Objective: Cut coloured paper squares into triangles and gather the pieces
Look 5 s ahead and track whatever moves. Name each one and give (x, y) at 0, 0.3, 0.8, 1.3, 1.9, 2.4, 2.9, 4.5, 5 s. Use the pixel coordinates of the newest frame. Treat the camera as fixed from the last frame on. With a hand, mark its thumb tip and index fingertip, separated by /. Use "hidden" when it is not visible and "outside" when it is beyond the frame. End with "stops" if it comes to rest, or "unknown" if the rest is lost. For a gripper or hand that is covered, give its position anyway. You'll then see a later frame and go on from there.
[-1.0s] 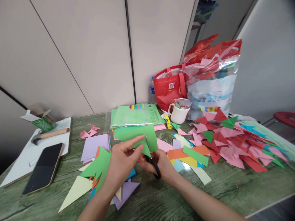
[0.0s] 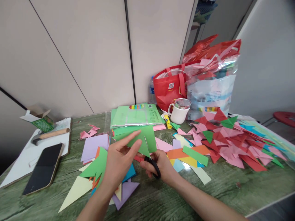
black-handled scissors: (151, 160) (151, 161) (155, 166) (156, 168) (156, 169) (157, 168) (157, 167) (152, 152) (167, 148)
green paper triangle: (139, 138) (140, 140) (143, 145) (143, 146) (143, 147) (144, 148) (144, 148) (106, 169) (106, 169)
creased pink paper sheet: (163, 145) (163, 145) (163, 145) (163, 145) (163, 145) (163, 145) (163, 145) (146, 145) (151, 133)
left hand: (143, 142)/(142, 132) (141, 142)/(143, 135) (143, 144)/(146, 137) (144, 145)/(147, 137) (143, 147)/(147, 140) (145, 147)/(152, 141) (147, 148)/(152, 141) unknown
right hand: (138, 165)/(143, 164) (138, 167)/(142, 160) (139, 169)/(144, 162) (138, 165)/(139, 156) (137, 166)/(139, 156) (140, 162)/(146, 163) (141, 163)/(147, 164) (150, 152)/(148, 147) (157, 142)/(163, 140)

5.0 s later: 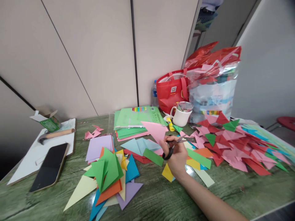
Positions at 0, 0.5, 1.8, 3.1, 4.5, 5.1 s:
black-handled scissors: (171, 148) (170, 153) (153, 162) stops
creased pink paper sheet: (157, 132) (152, 134) (142, 135) (148, 131) stops
right hand: (161, 142)/(167, 141) (159, 147)/(167, 145) (141, 168)/(142, 159) (144, 175)/(143, 162) (141, 173)/(145, 164) (141, 171)/(146, 164)

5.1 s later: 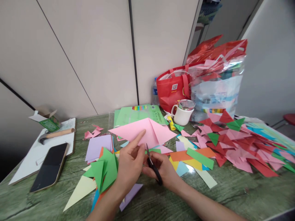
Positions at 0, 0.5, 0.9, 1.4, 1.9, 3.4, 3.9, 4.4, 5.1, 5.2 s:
creased pink paper sheet: (147, 132) (147, 133) (146, 133) (150, 136) (150, 136) (155, 139) (156, 139) (154, 139) (144, 137) (143, 137)
left hand: (146, 145)/(143, 131) (147, 145)/(143, 131) (141, 142)/(138, 129) (145, 145)/(143, 132) (146, 145)/(143, 131) (151, 149)/(151, 136) (150, 149)/(150, 136) (149, 148)/(148, 132) (135, 139)/(135, 129) (133, 138)/(132, 128)
right hand: (140, 174)/(146, 166) (140, 172)/(145, 168) (140, 173)/(143, 165) (141, 175)/(149, 164) (141, 172)/(148, 164) (143, 169)/(148, 164) (143, 167)/(150, 164) (142, 167)/(152, 164) (141, 176)/(145, 165) (142, 181)/(146, 169)

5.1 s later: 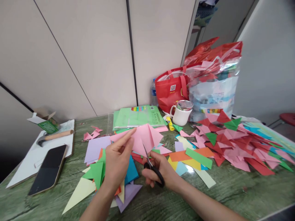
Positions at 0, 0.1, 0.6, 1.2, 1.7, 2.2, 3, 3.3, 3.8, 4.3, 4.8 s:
black-handled scissors: (150, 165) (150, 166) (149, 166) (156, 165) (157, 164) (157, 164) (158, 164) (159, 166) (157, 160) (163, 146) (162, 149)
creased pink paper sheet: (142, 138) (141, 137) (137, 140) (147, 146) (149, 145) (150, 145) (150, 145) (150, 145) (150, 146) (146, 154) (153, 157)
left hand: (134, 139)/(134, 129) (132, 139)/(131, 129) (131, 140)/(131, 130) (144, 146)/(145, 135) (145, 146)/(146, 136) (146, 147)/(146, 137) (146, 147)/(148, 137) (147, 147)/(150, 137) (146, 148)/(151, 140) (107, 150)/(113, 150) (139, 159)/(151, 148)
right hand: (140, 176)/(144, 165) (141, 181)/(145, 169) (141, 180)/(136, 150) (143, 178)/(142, 158) (141, 171)/(145, 159) (141, 170)/(145, 158) (142, 170)/(151, 163) (142, 168)/(150, 163) (144, 163)/(148, 161) (154, 146)/(157, 141) (154, 146)/(158, 140)

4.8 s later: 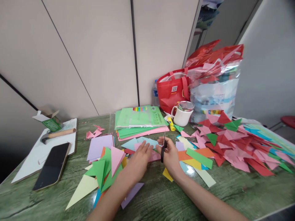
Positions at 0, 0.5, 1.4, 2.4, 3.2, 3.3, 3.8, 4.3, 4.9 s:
black-handled scissors: (163, 148) (166, 147) (166, 148) (152, 162) stops
creased pink paper sheet: (154, 156) (154, 158) (145, 138) (141, 133) stops
left hand: (141, 157)/(153, 147) (145, 158)/(154, 150) (147, 143)/(150, 138) (143, 140)/(141, 129) (144, 140)/(141, 129) stops
right hand: (156, 145)/(160, 139) (158, 143)/(162, 139) (157, 144)/(158, 139) (143, 174)/(142, 162) (143, 177)/(143, 161) (143, 177)/(143, 161) (142, 176)/(142, 161) (142, 175)/(143, 163) (141, 173)/(144, 164)

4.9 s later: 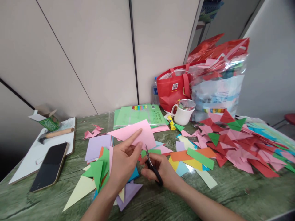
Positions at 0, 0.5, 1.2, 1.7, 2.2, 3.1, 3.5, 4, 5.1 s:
creased pink paper sheet: (139, 134) (139, 134) (143, 136) (143, 137) (143, 137) (143, 137) (143, 137) (144, 138) (145, 139)
left hand: (144, 143)/(140, 130) (142, 143)/(140, 130) (148, 147)/(145, 133) (148, 148)/(145, 132) (147, 146)/(145, 132) (141, 141)/(140, 134) (142, 142)/(141, 134) (144, 144)/(144, 134) (144, 146)/(144, 136)
right hand: (139, 176)/(142, 167) (139, 174)/(143, 169) (140, 177)/(148, 167) (140, 176)/(149, 167) (141, 173)/(145, 166) (140, 178)/(142, 163) (141, 180)/(140, 165) (143, 170)/(144, 165) (143, 167)/(148, 164)

